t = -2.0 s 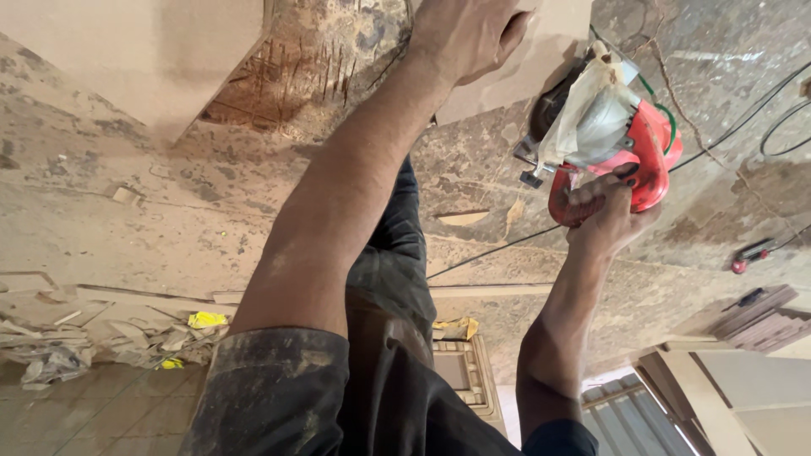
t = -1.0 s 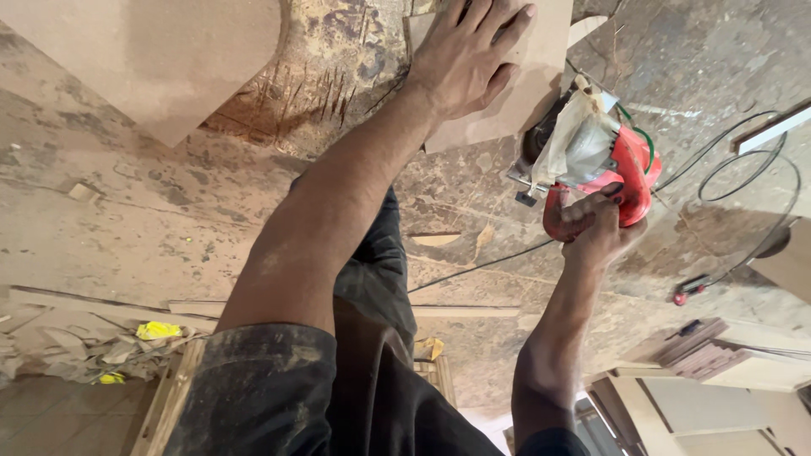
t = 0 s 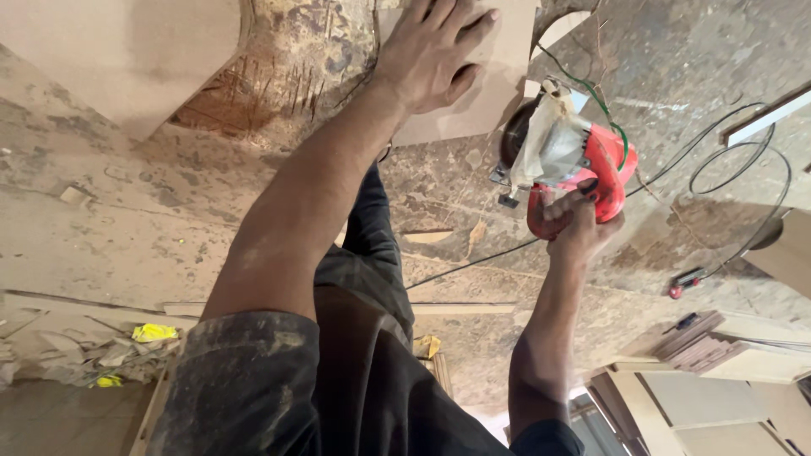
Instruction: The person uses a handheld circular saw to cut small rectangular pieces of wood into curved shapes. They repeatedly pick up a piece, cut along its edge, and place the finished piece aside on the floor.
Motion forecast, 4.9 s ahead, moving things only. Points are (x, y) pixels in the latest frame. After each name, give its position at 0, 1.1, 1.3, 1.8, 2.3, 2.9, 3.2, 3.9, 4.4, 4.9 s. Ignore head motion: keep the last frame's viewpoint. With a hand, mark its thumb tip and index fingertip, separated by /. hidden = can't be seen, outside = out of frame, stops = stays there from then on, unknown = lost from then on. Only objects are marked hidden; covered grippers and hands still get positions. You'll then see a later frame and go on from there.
red handheld circular saw: (566, 158) (562, 138) (568, 118) (592, 166) (626, 211) (658, 166) (668, 165) (634, 202) (602, 229) (568, 208)
square MDF board: (459, 66) (458, 66) (452, 66) (455, 83) (441, 102) outside outside (94, 2) stops
square MDF board: hidden hidden hidden hidden outside outside outside outside outside (375, 53)
left hand: (473, 68)/(487, 11) (479, 65)/(491, 5) (471, 66)/(484, 6) (458, 81)/(461, 18) (409, 100)/(430, 56) (213, 52)/outside (203, 28)/outside outside (327, 82)/(315, 67) (352, 87)/(322, 70)
right hand: (581, 195)/(587, 185) (578, 177)/(582, 165) (585, 156)/(587, 145) (615, 186)/(615, 182) (661, 217)/(644, 185) (716, 175)/(696, 131) (718, 182)/(707, 138) (668, 235)/(667, 220) (636, 252)/(634, 251) (593, 218)/(590, 229)

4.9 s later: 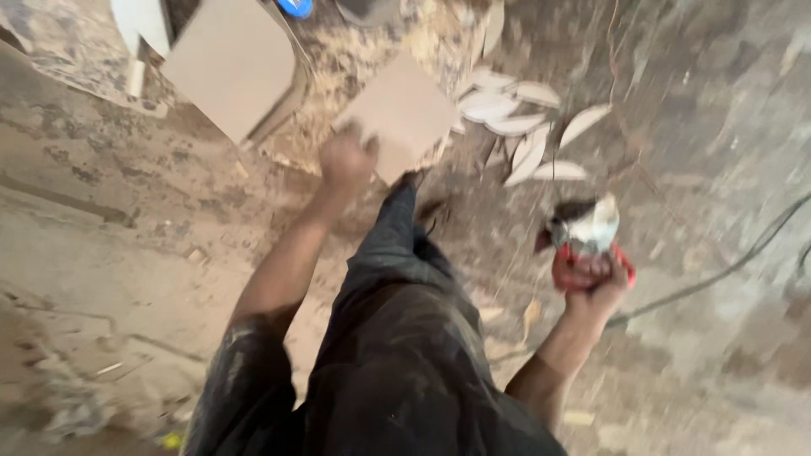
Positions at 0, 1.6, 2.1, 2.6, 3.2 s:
red handheld circular saw: (585, 243) (518, 201) (519, 198) (520, 195) (531, 187)
square MDF board: (397, 117) hidden hidden (453, 144) (455, 133)
right hand: (613, 251)/(612, 263) (522, 228)/(525, 221) (524, 227)/(531, 217) (525, 225)/(534, 219) (538, 218)/(544, 210)

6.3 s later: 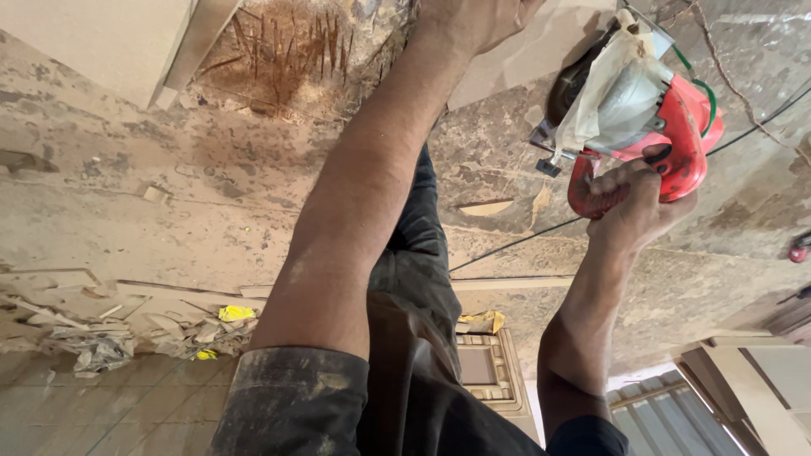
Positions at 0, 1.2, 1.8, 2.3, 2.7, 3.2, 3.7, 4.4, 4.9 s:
red handheld circular saw: (627, 114) (654, 88) (678, 59) (672, 80) (670, 75) (672, 46) (686, 75) (693, 135) (764, 60)
right hand: (645, 165)/(654, 149) (672, 140)/(678, 131) (698, 108)/(709, 93) (697, 130)/(706, 115) (693, 128)/(698, 110) (701, 92)/(703, 77) (735, 104)/(734, 97) (768, 135)/(755, 90) outside

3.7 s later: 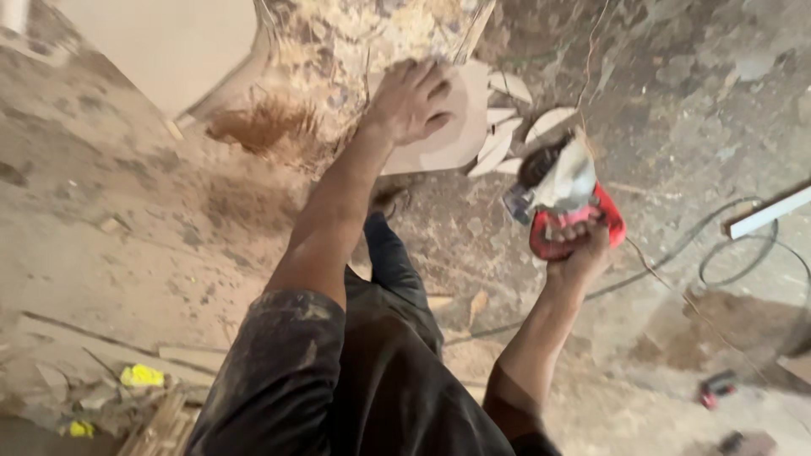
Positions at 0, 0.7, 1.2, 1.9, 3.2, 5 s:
red handheld circular saw: (564, 199) (580, 248) (617, 202) (588, 265) (516, 267) (516, 191)
square MDF board: (431, 119) (390, 106) outside (152, 23) stops
square MDF board: hidden outside outside outside (429, 103) (431, 123)
left hand: (452, 120)/(448, 79) (380, 137)/(385, 107) (224, 81)/(211, 47) outside (433, 99)/(417, 48) (454, 108)/(444, 78)
right hand: (595, 223)/(594, 218) (627, 254)/(616, 223) (666, 226)/(654, 200) (629, 290)/(621, 296) (525, 287)/(532, 282) (519, 226)/(526, 216)

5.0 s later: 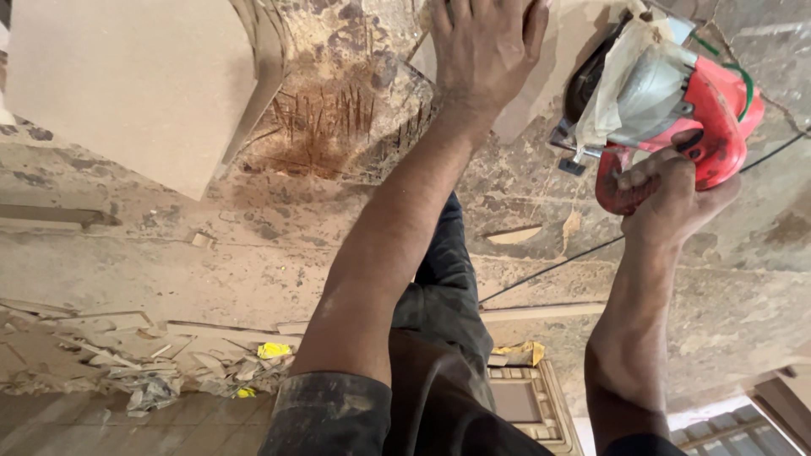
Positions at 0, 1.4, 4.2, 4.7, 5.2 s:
red handheld circular saw: (659, 108) (696, 66) (669, 111) (676, 98) (695, 87)
square MDF board: (513, 44) (520, 11) hidden (534, 32) (534, 23)
right hand: (671, 158)/(681, 141) (715, 116)/(731, 91) (689, 165)/(695, 154) (700, 154)/(706, 140) (718, 144)/(731, 121)

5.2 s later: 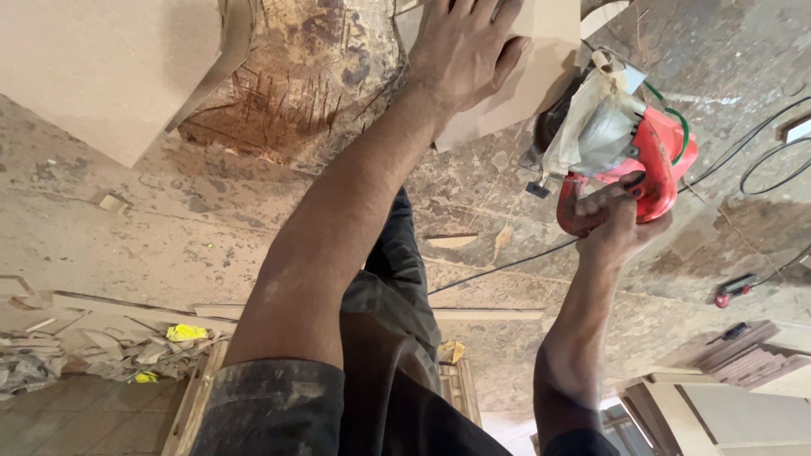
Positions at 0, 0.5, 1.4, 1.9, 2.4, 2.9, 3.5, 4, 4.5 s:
red handheld circular saw: (610, 142) (628, 125) (585, 176) (584, 173) (587, 169) (599, 151) (611, 175) (642, 210) (651, 199)
square MDF board: (492, 57) (493, 46) (491, 68) (492, 69) hidden hidden (485, 49) (478, 52) (464, 34)
left hand: (523, 40)/outside (530, 41)/outside (522, 58)/(486, 43) (523, 57)/(489, 45) unknown
right hand: (619, 193)/(631, 176) (640, 171)/(650, 154) (592, 224)/(601, 210) (593, 221)/(601, 204) (596, 216)/(604, 202) (612, 194)/(621, 182) (638, 206)/(640, 199) (673, 225)/(670, 220) (706, 196)/(701, 164)

